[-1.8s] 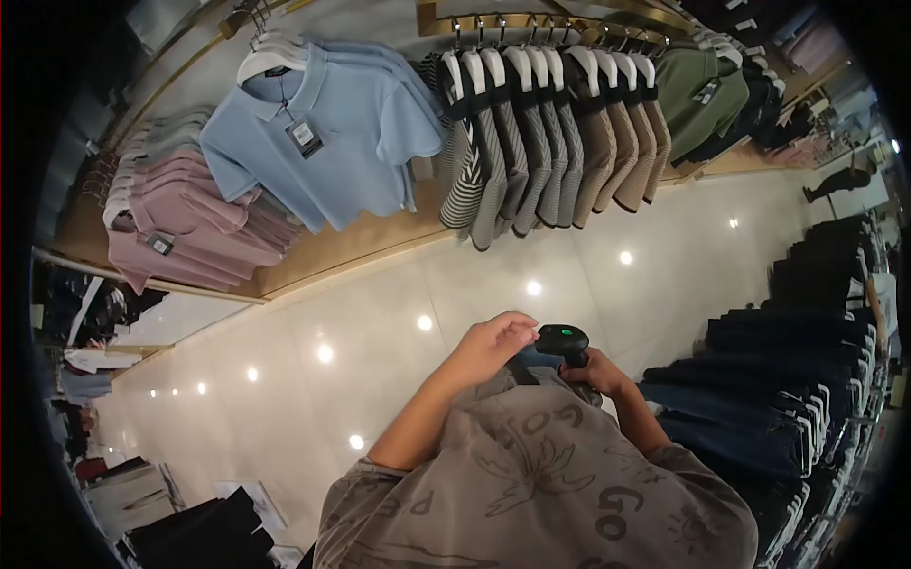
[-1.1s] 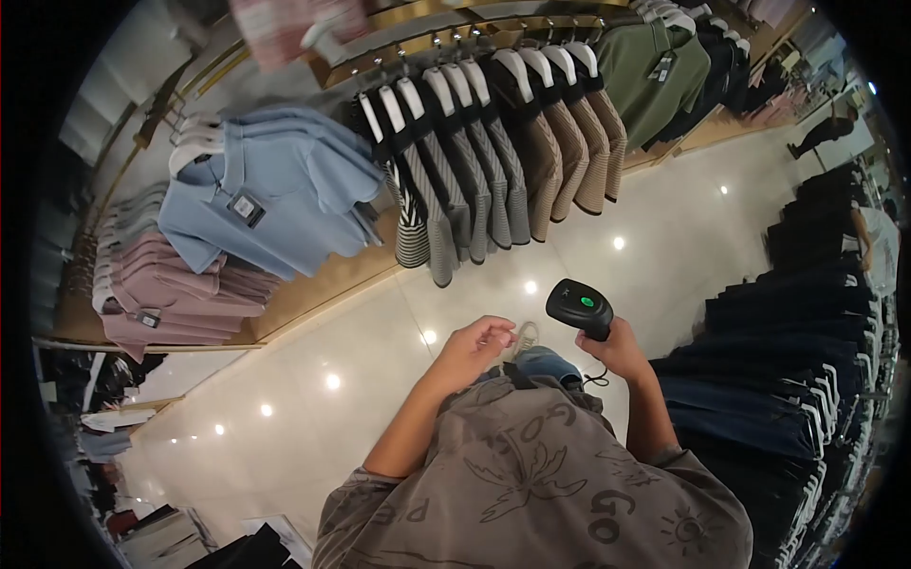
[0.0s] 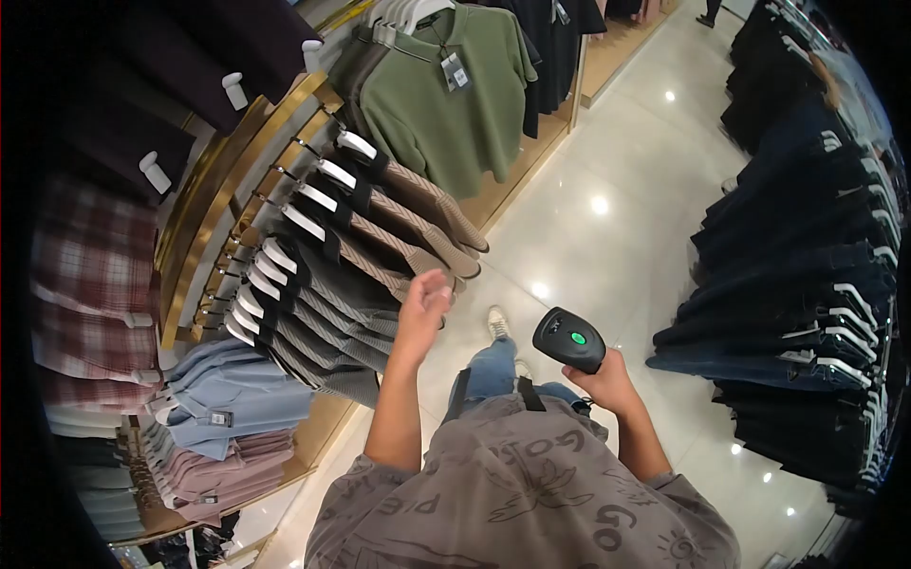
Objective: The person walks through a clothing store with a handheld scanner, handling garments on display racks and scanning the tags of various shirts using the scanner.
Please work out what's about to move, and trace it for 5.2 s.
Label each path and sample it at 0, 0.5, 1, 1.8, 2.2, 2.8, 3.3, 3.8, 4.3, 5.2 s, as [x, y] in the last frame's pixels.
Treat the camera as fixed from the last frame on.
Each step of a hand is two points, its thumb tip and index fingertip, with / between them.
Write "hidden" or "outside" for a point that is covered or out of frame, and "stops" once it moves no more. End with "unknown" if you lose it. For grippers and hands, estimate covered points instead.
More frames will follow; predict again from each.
black handheld barcode scanner: [571, 340] [521, 255] [474, 217] [497, 165] [493, 163] [491, 176] [486, 174] [498, 162] [490, 148] [505, 119]
dark purple shirt: [249, 36] [249, 36] [249, 36] [249, 36] [249, 36] [249, 36] [198, 33] [183, 60] [116, 86] [130, 100]
brown knit polo with black collar: [399, 249] [380, 229] [376, 205] [380, 211] stops
left hand: [447, 293]/[440, 274] [404, 233]/[382, 226] [403, 212]/[401, 208] [450, 206]/[441, 214] [417, 200]/[433, 203] [313, 128]/[287, 136] [291, 49]/[260, 59] [163, 148]/[164, 131] [148, 321]/[156, 309] [157, 335]/[134, 296]
right hand: [567, 372]/[572, 355] [528, 283]/[529, 267] [483, 238]/[481, 222] [512, 182]/[506, 171] [512, 176]/[504, 167] [514, 187]/[501, 181] [509, 186]/[495, 179] [521, 174]/[511, 169] [515, 164]/[511, 166] [529, 139]/[511, 136]

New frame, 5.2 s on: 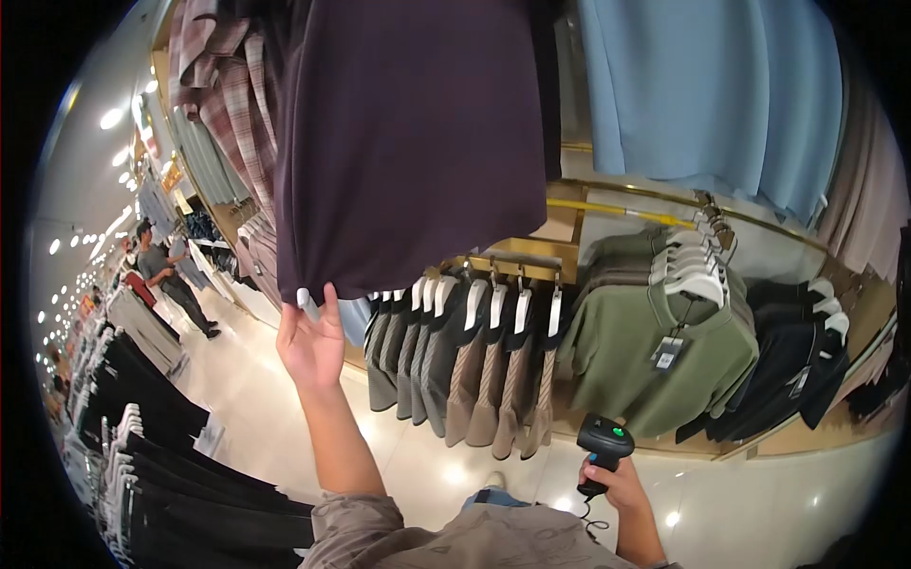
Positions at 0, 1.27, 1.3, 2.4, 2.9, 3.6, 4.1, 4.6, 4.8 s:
black handheld barcode scanner: [604, 442] [590, 453] [591, 453] [504, 373] [513, 366] [466, 369] [489, 371] [528, 369] [548, 369]
dark purple shirt: [413, 135] [437, 205] stops
brown knit polo with black collar: [461, 384] [461, 384] [461, 384] [461, 384] [461, 384] [461, 384] [445, 374] [432, 355] [425, 355]
brown knit polo with black collar: [487, 388] [487, 388] [487, 388] [472, 368] [461, 361] [443, 371] [459, 363] [467, 354] [466, 354]
brown knit polo with black collar: [514, 394] [513, 380] [514, 379] [493, 376] [501, 381] [488, 364] [503, 361] [518, 370] [524, 370]
brown knit polo with black collar: [542, 398] [542, 398] [542, 398] [542, 398] [537, 363] [521, 363] [529, 363] [545, 355] [550, 353]
left hand: [285, 305]/[289, 285] [517, 399]/[502, 387] [519, 401]/[504, 389] [486, 409]/[483, 399] [469, 399]/[461, 386] [472, 390]/[464, 374] [471, 383]/[450, 374] [431, 369]/[431, 367] [426, 371]/[429, 368]
right hand: [588, 472]/[589, 454] [574, 481]/[578, 466] [574, 481]/[578, 467] [495, 397]/[496, 380] [503, 392]/[508, 374] [459, 392]/[462, 376] [479, 394]/[485, 376] [512, 388]/[523, 377] [527, 385]/[541, 372]

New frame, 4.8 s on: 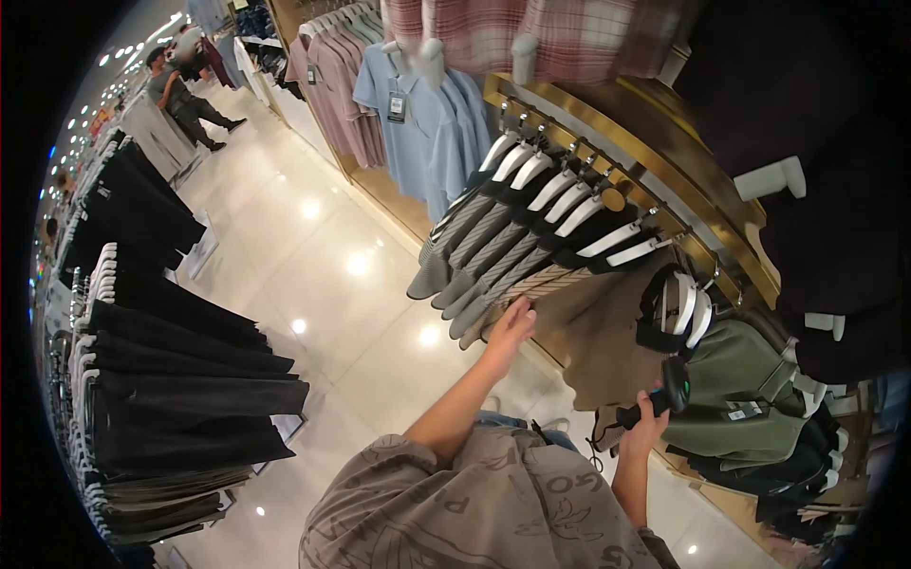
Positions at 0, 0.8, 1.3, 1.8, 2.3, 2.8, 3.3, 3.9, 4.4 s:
black handheld barcode scanner: [672, 388] [685, 380] [666, 379] [660, 384] [637, 385] [651, 388] [658, 393] [634, 413] [653, 430]
brown knit polo with black collar: [531, 284] [553, 325] [573, 340] [569, 332] [555, 314] stops
brown knit polo with black collar: [595, 320] [593, 343] [606, 350] [605, 351] [598, 348] [583, 340] [571, 326] stops
brown knit polo with black collar: [641, 367] [648, 363] [640, 369] [631, 368] [623, 366] [610, 353] [597, 334] [605, 355] [605, 355]
brown knit polo with black collar: [673, 363] [675, 367] [670, 359] [669, 364] [660, 378] [648, 363] [627, 368] [623, 385] [623, 385]
left hand: [530, 313]/[525, 300] [512, 345]/[512, 337] [507, 350]/[506, 338] [527, 362]/[537, 358] [593, 400]/[600, 389] [588, 410]/[594, 381] [587, 394]/[587, 354] [608, 425]/[618, 399] [630, 440]/[636, 416]
right hand: [643, 394]/[660, 382] [658, 390]/[670, 379] [642, 396]/[659, 383] [637, 401]/[655, 388] [614, 403]/[626, 387] [626, 404]/[637, 390] [634, 409]/[646, 398] [613, 432]/[626, 424] [636, 448]/[645, 440]

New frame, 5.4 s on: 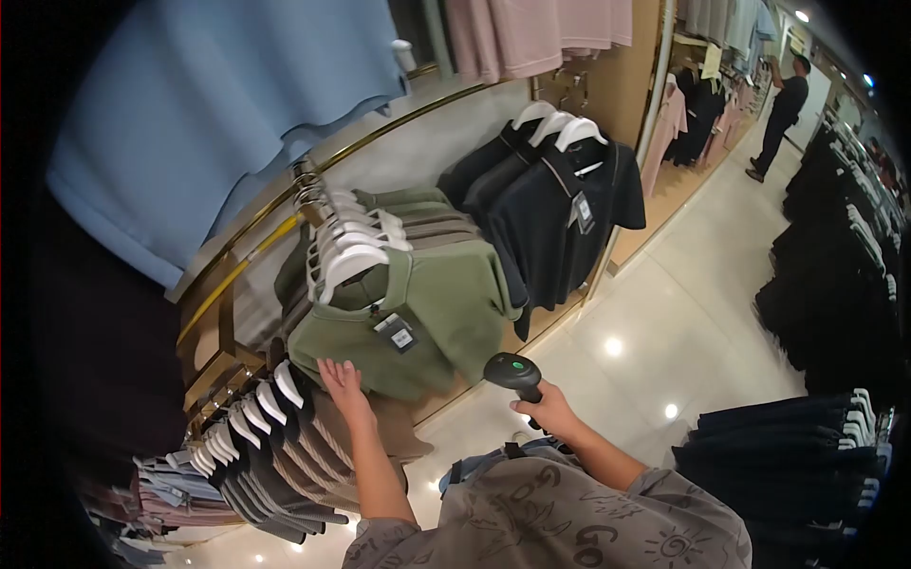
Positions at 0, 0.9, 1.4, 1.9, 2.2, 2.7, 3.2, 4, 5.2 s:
black handheld barcode scanner: [515, 376] [548, 371] [543, 370] [539, 360] [537, 348] [570, 342] [599, 332] [619, 247] [632, 193]
olive green polo shirt: [417, 324] [435, 320] [442, 308] [440, 304] [434, 311] [426, 314] stops
light pink shirt: [548, 31] [548, 31] [548, 31] [548, 31] [548, 31] [548, 31] [548, 31] [549, 23] [584, 18]
left hand: [344, 364]/[320, 360] [342, 319]/[317, 308] [356, 309]/[324, 299] [356, 365]/[358, 361] [372, 373]/[380, 367] [421, 395]/[415, 401] [494, 363]/[492, 375] [525, 67]/[518, 61] [580, 62]/[558, 60]
right hand: [513, 405]/[521, 392] [547, 398]/[552, 392] [542, 398]/[547, 392] [539, 390]/[543, 386] [535, 377]/[538, 370] [564, 371]/[567, 364] [590, 359]/[593, 352] [615, 267]/[618, 265] [638, 208]/[640, 211]

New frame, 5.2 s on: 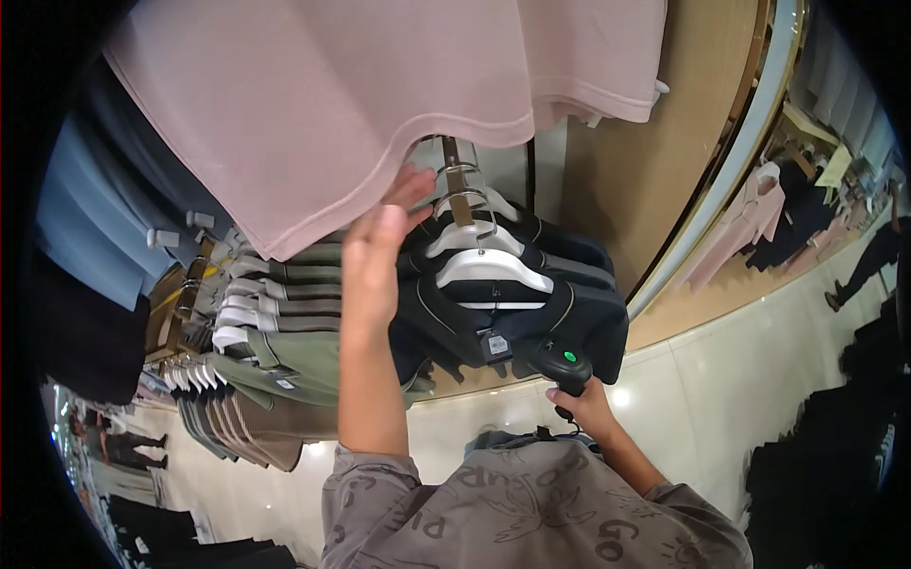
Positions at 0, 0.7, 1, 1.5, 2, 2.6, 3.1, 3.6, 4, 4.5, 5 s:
black handheld barcode scanner: [562, 364] [581, 363] [639, 329] [640, 285] [633, 285] [594, 322] [605, 322] [623, 291] [630, 322] [623, 371] [586, 421]
light pink shirt: [384, 92] [415, 84] stops
navy polo shirt with trimmed collar: [491, 334] [506, 342] [514, 335] [510, 343] [492, 351] [477, 357] [480, 377] [474, 394] [481, 391] [500, 375] [507, 362]
left hand: [385, 204]/[406, 167] [465, 305]/[436, 286] [445, 330]/[432, 334] [398, 396]/[405, 369] [439, 390]/[433, 383] [413, 390]/[438, 382] [420, 396]/[460, 381] [391, 421]/[424, 392] [405, 420]/[438, 398] [472, 415]/[481, 405] [510, 448]/[513, 445]
right hand: [550, 392]/[556, 393] [575, 396]/[572, 381] [623, 355]/[624, 339] [628, 313]/[631, 292] [617, 312]/[625, 278] [594, 361]/[587, 329] [599, 356]/[600, 315] [615, 325]/[607, 294] [622, 358]/[610, 330] [613, 404]/[605, 377] [575, 447]/[571, 422]

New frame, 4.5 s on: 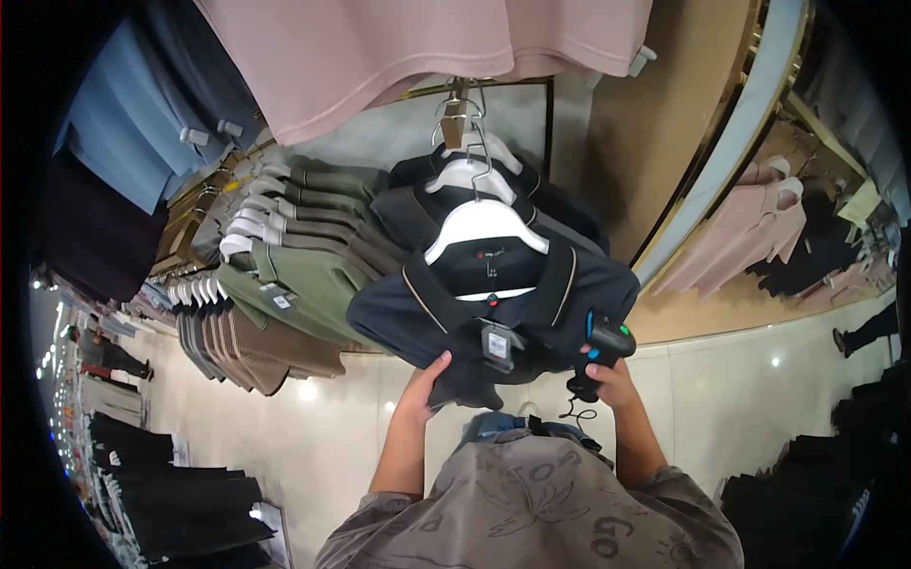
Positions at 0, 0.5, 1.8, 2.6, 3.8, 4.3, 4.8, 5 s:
black handheld barcode scanner: [605, 341] [557, 384] [593, 370] [575, 359] [599, 344] [610, 334] [611, 316] [617, 311]
navy polo shirt with trimmed collar: [487, 330] [492, 322] [478, 341] [454, 339] [484, 323] [494, 314] [486, 306] [486, 301]
left hand: [445, 353]/[458, 348] [480, 401]/[484, 399] [411, 403]/[422, 377] [403, 394]/[388, 375] [434, 385]/[435, 379] [426, 362]/[441, 365] [425, 366]/[435, 360] [423, 362]/[435, 356]
right hand: [589, 373]/[586, 345] [541, 409]/[543, 383] [569, 397]/[572, 373] [556, 388]/[555, 365] [582, 372]/[578, 351] [593, 360]/[589, 342] [592, 336]/[597, 319] [596, 331]/[603, 315]

